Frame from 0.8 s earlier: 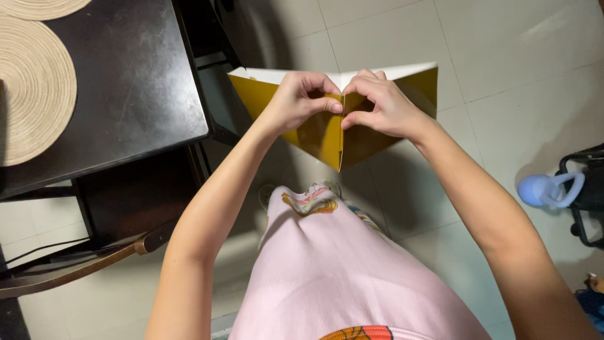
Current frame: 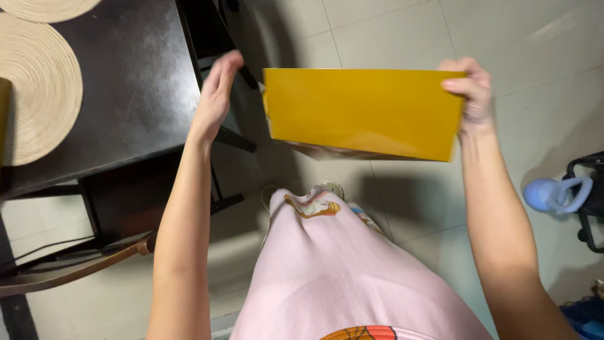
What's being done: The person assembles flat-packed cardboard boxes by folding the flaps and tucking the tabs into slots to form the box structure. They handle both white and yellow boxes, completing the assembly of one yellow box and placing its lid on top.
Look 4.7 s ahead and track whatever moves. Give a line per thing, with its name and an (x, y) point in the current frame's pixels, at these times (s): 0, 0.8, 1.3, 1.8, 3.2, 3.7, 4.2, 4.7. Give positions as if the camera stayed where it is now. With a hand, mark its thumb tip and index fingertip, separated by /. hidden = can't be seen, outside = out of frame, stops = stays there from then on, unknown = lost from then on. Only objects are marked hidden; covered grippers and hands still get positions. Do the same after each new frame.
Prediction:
yellow cardboard box base with white interior: (361, 113) (349, 119) (294, 112) (302, 125) (171, 102) (174, 107) (170, 112) (153, 106)
left hand: (236, 67)/(242, 53) (314, 96)/(303, 89) (333, 99)/(323, 85) (338, 146)/(356, 99) (175, 196)/(152, 191) (205, 197)/(178, 187) (165, 196)/(98, 173) (168, 200)/(122, 184)
right hand: (447, 85)/(459, 88) (450, 99)/(444, 94) (366, 110)/(362, 100) (359, 111)/(354, 103) (258, 144)/(273, 66) (265, 105)/(273, 75) (265, 167)/(256, 120) (249, 128)/(244, 98)

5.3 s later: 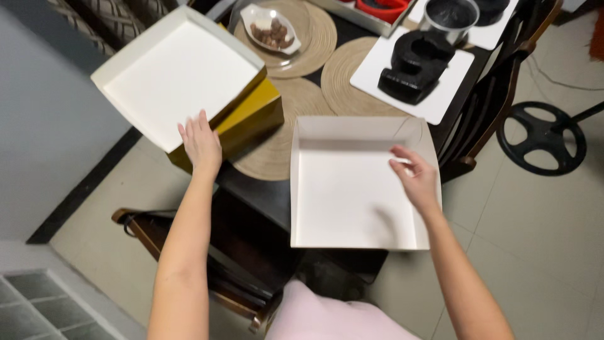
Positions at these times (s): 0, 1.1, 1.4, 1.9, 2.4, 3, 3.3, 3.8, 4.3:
shallow yellow box lid with white interior: (177, 78) (337, 149) (342, 155) (348, 153) (362, 177) (359, 191) (358, 184) (348, 170) (267, 118)
left hand: (215, 133)/(201, 111) (259, 180)/(268, 172) (271, 169)/(263, 163) (278, 176)/(275, 179) (305, 129)/(290, 120) (300, 139)/(290, 135) (301, 139)/(282, 119) (284, 187)/(281, 173) (190, 194)/(197, 172)
right hand: (391, 162)/(394, 147) (413, 211)/(421, 194) (411, 221)/(414, 209) (416, 196)/(414, 191) (410, 119)/(412, 104) (406, 129)/(406, 127) (409, 126)/(417, 114) (415, 186)/(396, 189) (379, 107)/(354, 105)

